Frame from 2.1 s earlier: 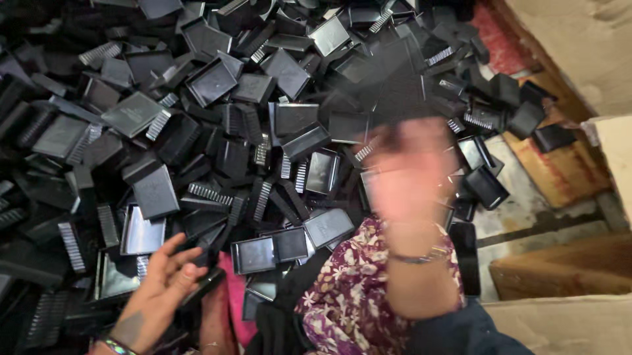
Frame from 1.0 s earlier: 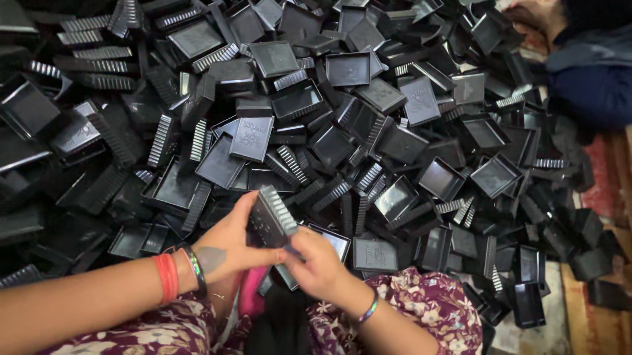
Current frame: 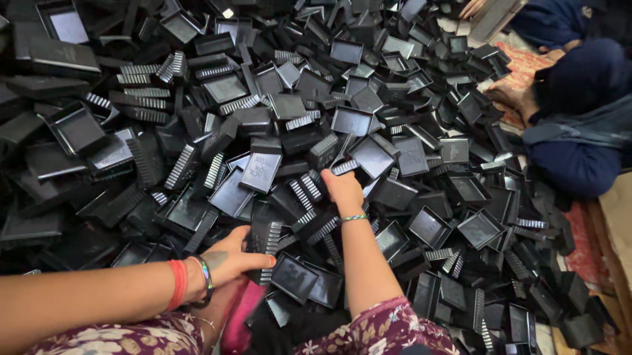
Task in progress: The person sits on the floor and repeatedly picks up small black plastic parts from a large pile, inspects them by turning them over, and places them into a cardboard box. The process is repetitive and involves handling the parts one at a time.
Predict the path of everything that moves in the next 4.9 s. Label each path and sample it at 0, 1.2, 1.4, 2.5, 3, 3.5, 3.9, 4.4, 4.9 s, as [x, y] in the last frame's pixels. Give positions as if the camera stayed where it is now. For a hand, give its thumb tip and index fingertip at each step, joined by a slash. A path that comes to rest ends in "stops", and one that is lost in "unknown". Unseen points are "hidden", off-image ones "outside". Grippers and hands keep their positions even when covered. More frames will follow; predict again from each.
black ribbed plastic case half: [265, 240] [276, 260] [268, 238] [372, 238] [375, 238] [371, 238] [374, 237] [367, 234] [369, 231]
black plastic tray half: hidden [338, 209] [352, 206] [373, 236] [376, 236] [372, 236] [374, 235] [368, 232] [370, 229]
small round red cap: hidden hidden hidden hidden hidden hidden [335, 150] [345, 156] [317, 143]
left hand: [273, 259]/[259, 233] [283, 259]/[274, 227] [283, 254]/[272, 222] [335, 176]/[343, 167] [341, 157]/[336, 158] [347, 159]/[345, 157] [352, 155]/[360, 140] [360, 163]/[372, 130] [334, 144]/[323, 101]
right hand: [321, 163]/[348, 168] [330, 231]/[340, 210] [343, 226]/[357, 209] [376, 245]/[383, 236] [379, 246]/[386, 235] [374, 237]/[381, 226] [379, 246]/[385, 235] [373, 244]/[378, 233] [378, 235]/[385, 226]

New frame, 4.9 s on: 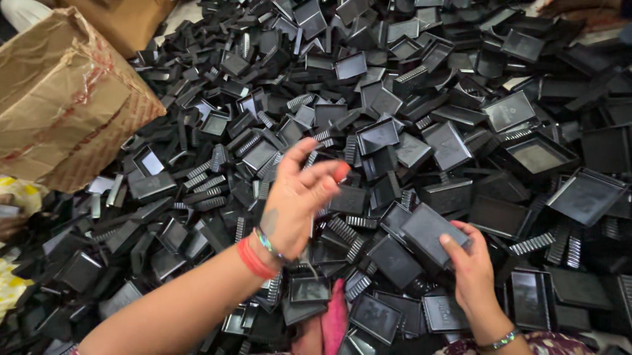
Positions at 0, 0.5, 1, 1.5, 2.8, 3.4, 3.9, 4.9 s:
black ribbed plastic case half: [434, 237] [422, 214] [562, 233] hidden hidden hidden hidden hidden
black plastic tray half: [434, 235] [422, 212] [564, 231] hidden hidden hidden hidden hidden
small round red cap: [340, 172] [325, 177] [312, 183] stops
black plastic tray half: hidden hidden hidden hidden [432, 245] [432, 241] [394, 238] [338, 269]
black ribbed plastic case half: hidden hidden hidden hidden hidden [390, 237] [393, 233] [338, 269]
left hand: [327, 183]/[311, 144] [321, 275]/[323, 272] unknown
right hand: [446, 239]/[452, 225] [422, 242]/[446, 215] [559, 275]/[599, 253] outside [461, 216]/[422, 216] [444, 228]/[432, 213] [390, 271]/[399, 227] [357, 291]/[380, 286]

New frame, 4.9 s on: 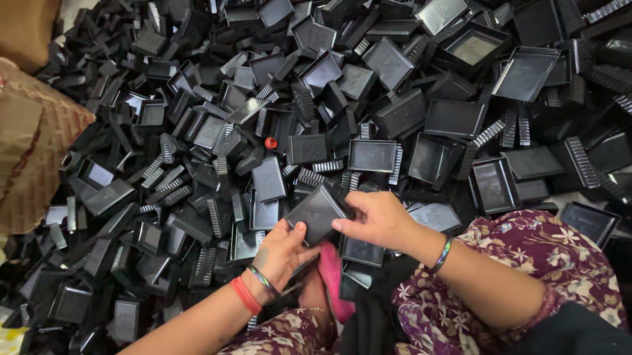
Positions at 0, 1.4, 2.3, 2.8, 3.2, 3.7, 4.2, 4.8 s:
black plastic tray half: [316, 214] [342, 213] [347, 193] hidden hidden hidden hidden hidden
black ribbed plastic case half: [316, 214] [338, 212] [347, 193] hidden hidden hidden hidden hidden
left hand: [302, 223]/[311, 217] [335, 225]/[334, 189] [317, 220]/[318, 203] [328, 236]/[319, 218] [327, 235]/[326, 230] [324, 286]/[325, 269] [313, 294]/[313, 284] [313, 256]/[315, 248]
right hand: [338, 226]/[359, 216] [346, 243]/[341, 191] [369, 194]/[369, 183] outside [425, 57]/[436, 28] [394, 30]/outside [386, 44]/[379, 23] [391, 163]/[369, 148]

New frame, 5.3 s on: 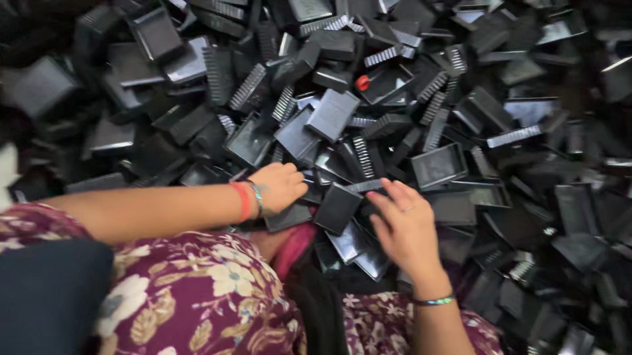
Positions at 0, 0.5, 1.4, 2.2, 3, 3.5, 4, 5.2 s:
black plastic tray half: hidden [348, 212] [386, 185] [365, 192] [343, 205] [367, 187] hidden hidden
black ribbed plastic case half: hidden hidden hidden [311, 197] [343, 201] [367, 187] hidden hidden
left hand: [293, 199]/[296, 193] [289, 174]/[289, 177] [277, 188]/[282, 181] [308, 221]/[317, 175] [338, 201]/[329, 188] [294, 180]/[293, 158] [257, 163]/[267, 159] [351, 226]/[365, 174]
right hand: [375, 218]/[370, 194] [345, 233]/[358, 193] [395, 206]/[387, 186] [374, 214]/[371, 192] [346, 225]/[352, 207] [386, 201]/[379, 204] outside [448, 203]/[480, 212]

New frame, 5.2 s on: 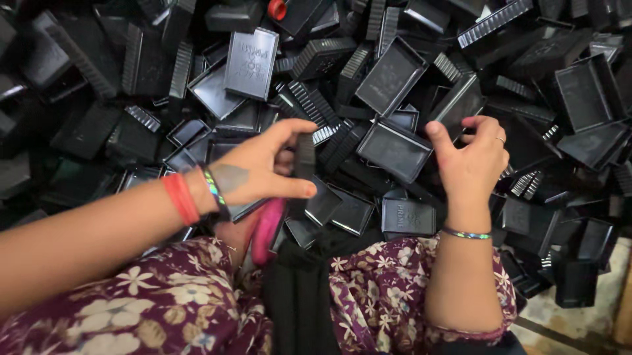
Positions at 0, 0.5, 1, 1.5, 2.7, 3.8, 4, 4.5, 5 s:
black ribbed plastic case half: [303, 170] [314, 182] [307, 174] [316, 187] hidden hidden hidden hidden hidden
black plastic tray half: [456, 106] [468, 108] [319, 179] [316, 187] hidden hidden hidden hidden hidden
black ribbed plastic case half: hidden hidden hidden hidden hidden hidden hidden [267, 184] [251, 160]
left hand: [309, 193]/[314, 126] [315, 196]/[318, 131] [302, 190]/[302, 119] [293, 183]/[282, 164] [194, 183]/[188, 151] [208, 178]/[200, 140] [195, 202]/[206, 166] [267, 205]/[285, 161] [263, 180]/[274, 162]
right hand: [427, 128]/[466, 127] [437, 127]/[473, 118] [338, 196]/[334, 163] [328, 202]/[324, 178] [339, 258]/[329, 193] [423, 139]/[445, 126] [319, 204]/[328, 169] [438, 78]/[454, 56] [409, 47]/outside

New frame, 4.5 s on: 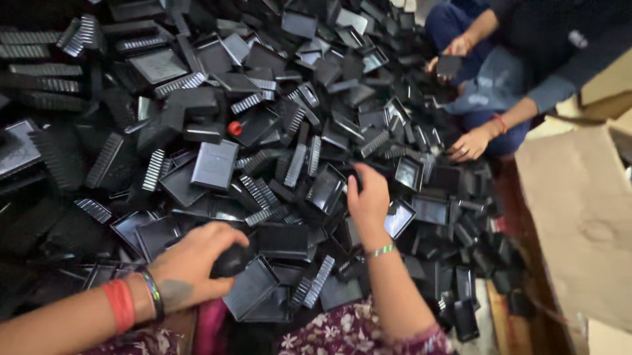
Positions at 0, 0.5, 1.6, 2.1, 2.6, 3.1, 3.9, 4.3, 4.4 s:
black ribbed plastic case half: [231, 259] [205, 245] [205, 266] [258, 217] [268, 244] [277, 242] [292, 220] hidden hidden
black plastic tray half: hidden hidden [330, 233] [323, 229] [321, 230] [291, 250] [292, 220] hidden hidden
left hand: [230, 280]/[247, 238] [216, 263]/[228, 244] [224, 249]/[215, 229] [266, 216]/[256, 182] [262, 233]/[253, 208] [277, 266]/[280, 207] [235, 268]/[235, 245] [194, 321]/[207, 301] [197, 319]/[207, 305]
right hand: [350, 176]/[357, 163] [327, 157]/[319, 123] [334, 222]/[349, 202] [329, 228]/[340, 191] [312, 249]/[326, 208] [298, 266]/[293, 237] [324, 223]/[315, 221] unknown

